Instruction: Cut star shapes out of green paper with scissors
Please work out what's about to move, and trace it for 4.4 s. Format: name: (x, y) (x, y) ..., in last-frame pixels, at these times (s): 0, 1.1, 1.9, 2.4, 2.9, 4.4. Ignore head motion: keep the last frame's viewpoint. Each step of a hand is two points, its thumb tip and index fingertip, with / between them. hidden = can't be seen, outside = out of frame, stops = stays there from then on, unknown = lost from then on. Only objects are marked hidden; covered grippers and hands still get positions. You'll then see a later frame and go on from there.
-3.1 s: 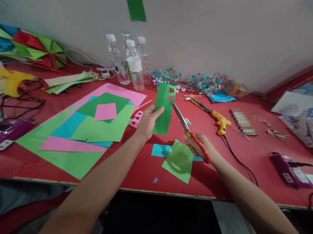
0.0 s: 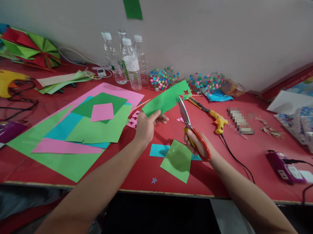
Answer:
green paper strip with star cutouts: (166, 99) (149, 109) (150, 109) (151, 108) (152, 104) (153, 106)
red-handled scissors: (191, 129) (182, 136) stops
left hand: (162, 110)/(161, 110) (161, 110)/(162, 121) (162, 111)/(164, 122) (162, 111)/(163, 122) (162, 110)/(163, 116) (163, 112)/(164, 120)
right hand: (186, 130)/(186, 142) (177, 141)/(182, 151) (177, 141)/(183, 150) stops

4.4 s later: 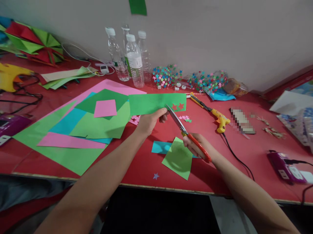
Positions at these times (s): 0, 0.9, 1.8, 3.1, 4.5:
green paper strip with star cutouts: (156, 103) (157, 105) (159, 110) (159, 100) (161, 94)
left hand: (165, 109)/(166, 117) (163, 106)/(164, 116) (168, 112)/(172, 121) (166, 105)/(168, 113) (165, 107)/(163, 110)
right hand: (180, 138)/(187, 146) (183, 135)/(184, 147) (179, 135)/(178, 149) (179, 134)/(182, 146) (181, 137)/(186, 145)

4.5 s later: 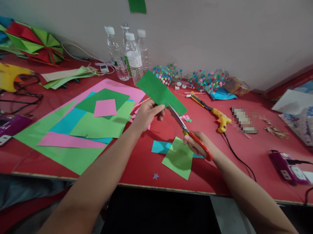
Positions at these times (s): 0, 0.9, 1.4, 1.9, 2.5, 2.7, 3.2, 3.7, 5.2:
green paper strip with star cutouts: (161, 94) (162, 95) (164, 94) (165, 95) (164, 94) (164, 94) (160, 97) (160, 97) (160, 100)
left hand: (165, 106)/(163, 110) (164, 107)/(161, 110) (166, 106)/(163, 108) (166, 107)/(163, 110) (166, 107)/(164, 110) (165, 106)/(164, 109) (166, 107)/(165, 114) (164, 108)/(162, 116) (167, 108)/(167, 119)

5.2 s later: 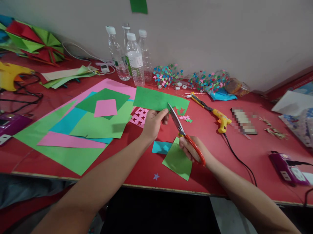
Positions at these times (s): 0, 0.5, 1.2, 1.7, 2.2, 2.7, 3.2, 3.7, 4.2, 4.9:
green paper strip with star cutouts: (160, 101) (164, 95) (166, 94) (170, 91) (176, 94) (179, 95) (179, 95) (181, 99) (181, 99) (182, 102)
left hand: (168, 109)/(168, 120) (164, 107)/(162, 111) (163, 107)/(158, 111) (170, 108)/(170, 116) (165, 106)/(163, 112) stops
right hand: (176, 137)/(182, 148) (179, 136)/(184, 147) (182, 135)/(186, 146) (180, 136)/(184, 146) (178, 137)/(183, 147) stops

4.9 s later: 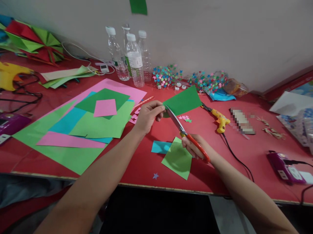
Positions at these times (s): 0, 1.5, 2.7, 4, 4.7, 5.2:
green paper strip with star cutouts: (181, 102) (177, 96) (169, 97) (179, 98) (178, 110) (179, 110)

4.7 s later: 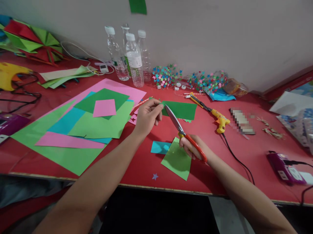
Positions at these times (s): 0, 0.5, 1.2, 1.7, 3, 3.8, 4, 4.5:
green paper strip with star cutouts: (178, 110) (178, 111) (177, 111) (176, 113) (177, 116) (177, 116) (176, 116) (179, 116)

